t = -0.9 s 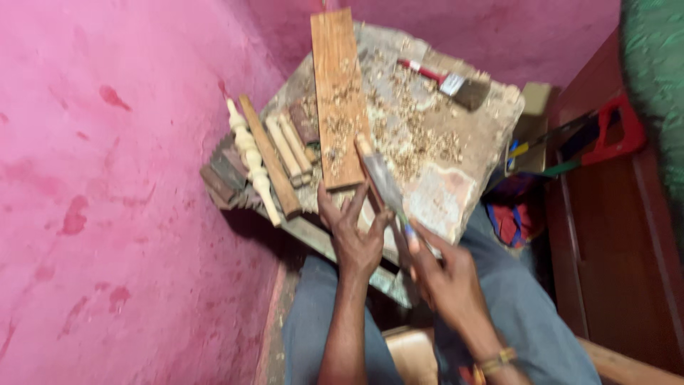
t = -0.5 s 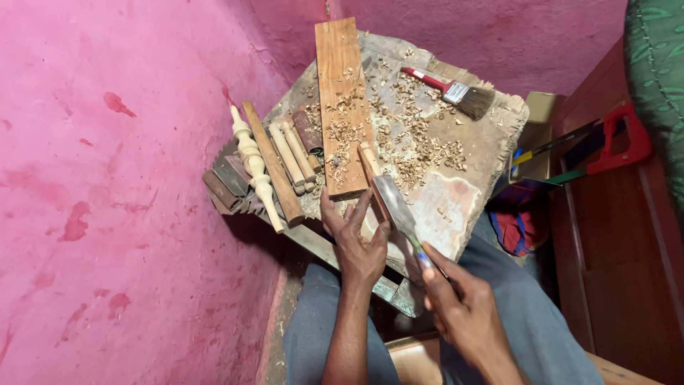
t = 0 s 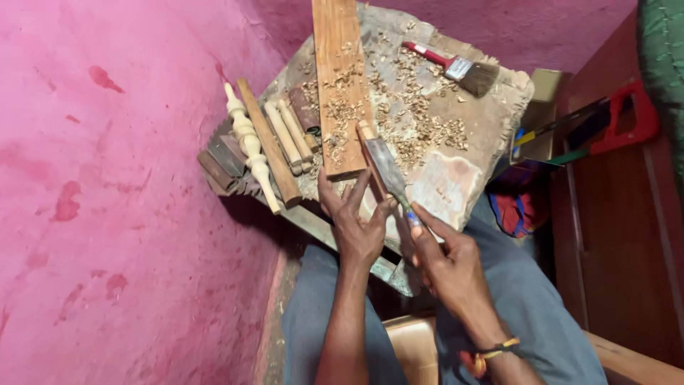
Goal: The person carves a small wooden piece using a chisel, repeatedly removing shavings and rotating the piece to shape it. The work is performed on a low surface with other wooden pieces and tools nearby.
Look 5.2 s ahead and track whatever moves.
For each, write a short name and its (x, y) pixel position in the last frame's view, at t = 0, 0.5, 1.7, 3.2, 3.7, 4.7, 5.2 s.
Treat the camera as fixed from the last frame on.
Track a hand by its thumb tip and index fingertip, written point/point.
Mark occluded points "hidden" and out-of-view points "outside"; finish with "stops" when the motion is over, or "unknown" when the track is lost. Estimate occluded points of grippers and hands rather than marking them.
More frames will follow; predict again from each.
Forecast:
flat steel chisel with wooden handle: (400, 196) (408, 212) (403, 195) (418, 236) (408, 209) (406, 146) (396, 147)
small carved wooden peg: (374, 158) (374, 165) (376, 170) (374, 161) (372, 148) (378, 162) (388, 177)
right hand: (419, 248)/(418, 223) (418, 238)/(415, 214) (422, 230)/(419, 205) (434, 267)/(435, 238) (431, 261)/(435, 233) (407, 193)/(417, 191) (397, 192)/(408, 185)

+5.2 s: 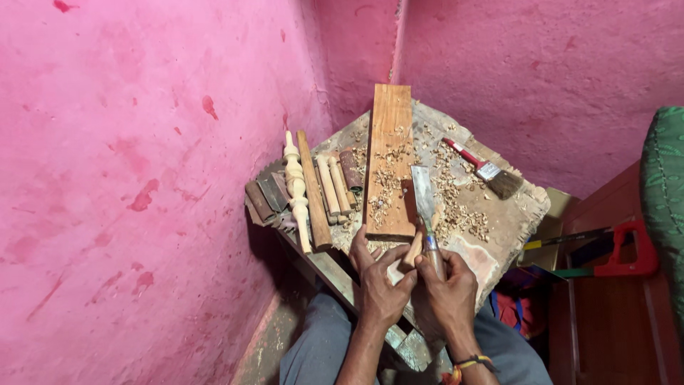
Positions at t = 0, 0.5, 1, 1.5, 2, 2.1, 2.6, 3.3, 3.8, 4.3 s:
flat steel chisel with wooden handle: (427, 220) (426, 222) (439, 220) (421, 217) (427, 219) (428, 220) (428, 221) (429, 224) (427, 226) (431, 259)
small carved wooden peg: (418, 244) (416, 245) (413, 247) (400, 234) stops
left hand: (415, 276)/(407, 247) (413, 278)/(403, 257) (406, 268)/(400, 257) (406, 269)/(395, 258) (408, 270)/(395, 260) (407, 270)/(395, 262) (410, 271)/(399, 260) (407, 272)/(400, 260) (405, 275)/(372, 234) (405, 275)/(383, 241)
right hand: (420, 260)/(430, 257) (420, 262)/(429, 259) (430, 257)/(429, 256) (415, 258)/(416, 251) (420, 257)/(420, 252) (419, 257)/(418, 252) (421, 259)/(420, 254) (413, 262)/(422, 257) (413, 265)/(419, 262) (428, 304)/(431, 298)

